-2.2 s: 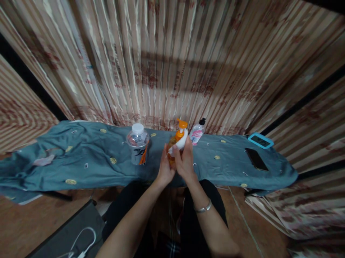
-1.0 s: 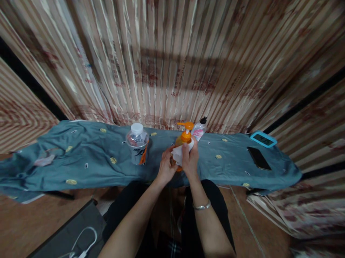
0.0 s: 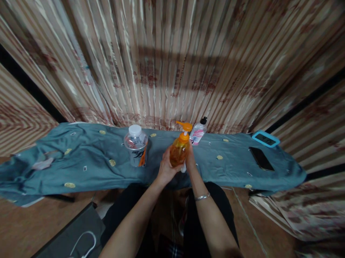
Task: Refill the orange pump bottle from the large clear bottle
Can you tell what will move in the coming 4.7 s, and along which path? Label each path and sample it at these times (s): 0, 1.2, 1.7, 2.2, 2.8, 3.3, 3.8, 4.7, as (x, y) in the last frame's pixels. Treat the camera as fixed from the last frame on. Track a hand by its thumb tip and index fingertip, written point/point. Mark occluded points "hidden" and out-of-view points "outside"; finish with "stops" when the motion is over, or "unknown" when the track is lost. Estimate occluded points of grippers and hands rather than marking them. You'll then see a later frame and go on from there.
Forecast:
orange pump bottle: (180, 148) (179, 150) (178, 152) (177, 154) (167, 148) (170, 147) (177, 149) (179, 146)
white wipe: (184, 168) hidden (191, 155) (183, 163) (175, 172) (178, 147) (181, 164) (185, 158)
left hand: (181, 165)/(173, 147) (184, 165)/(170, 142) (185, 167)/(168, 142) (180, 166)/(175, 149) (173, 156)/(164, 147) unknown

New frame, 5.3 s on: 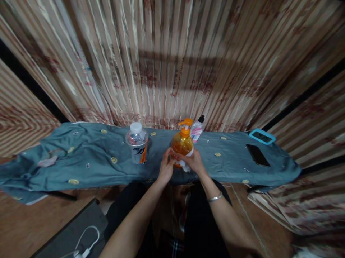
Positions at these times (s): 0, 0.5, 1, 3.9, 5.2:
orange pump bottle: (182, 144) (198, 136) (203, 133) stops
large clear bottle with white cap: (137, 145) (137, 145) (137, 145) (167, 157) (159, 142)
white wipe: (187, 162) (208, 148) (214, 145) hidden (170, 143)
left hand: (173, 160)/(172, 148) (191, 157)/(189, 143) (197, 156)/(195, 141) (166, 154)/(161, 148) (158, 139)/(156, 137)
right hand: (180, 149)/(181, 146) (199, 140)/(199, 137) (205, 138)/(206, 137) (170, 145)/(165, 148) (167, 140)/(165, 139)

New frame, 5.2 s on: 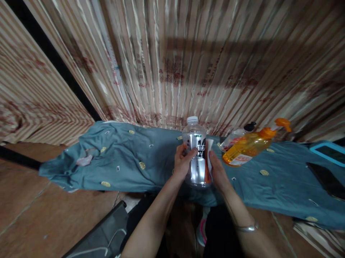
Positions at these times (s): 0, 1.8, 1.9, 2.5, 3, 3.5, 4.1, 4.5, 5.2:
large clear bottle with white cap: (197, 152) (182, 143) (189, 143) (199, 158) (164, 142) (151, 138) (143, 137) (139, 137) (148, 136)
white wipe: (209, 154) (192, 177) (194, 177) (212, 149) (207, 144) (173, 153) (177, 157) (198, 141) (206, 161)
right hand: (206, 151)/(200, 147) (196, 154)/(187, 154) (193, 155)/(185, 155) (209, 150)/(206, 146) (203, 149)/(207, 144) (160, 162)/(161, 155) (169, 171)/(171, 162) (189, 145)/(192, 139) (199, 173)/(200, 164)

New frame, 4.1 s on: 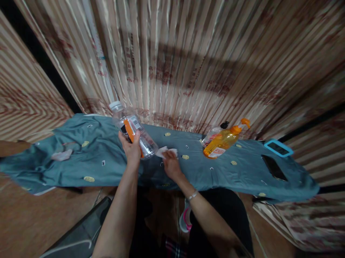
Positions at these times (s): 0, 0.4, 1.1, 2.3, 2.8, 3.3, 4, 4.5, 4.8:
large clear bottle with white cap: (133, 130) (129, 131) (138, 130) hidden hidden hidden (151, 136) (154, 139) (156, 140)
white wipe: (165, 152) (184, 137) (191, 155) (186, 144) (165, 144) (174, 149) (188, 159) (180, 164) (180, 164)
left hand: (138, 131)/(124, 127) (132, 130)/(118, 126) (145, 132)/(128, 125) unknown
right hand: (157, 165)/(159, 157) (176, 141)/(179, 135) (184, 165)/(185, 158) (180, 152)/(181, 145) (164, 150)/(165, 143) unknown

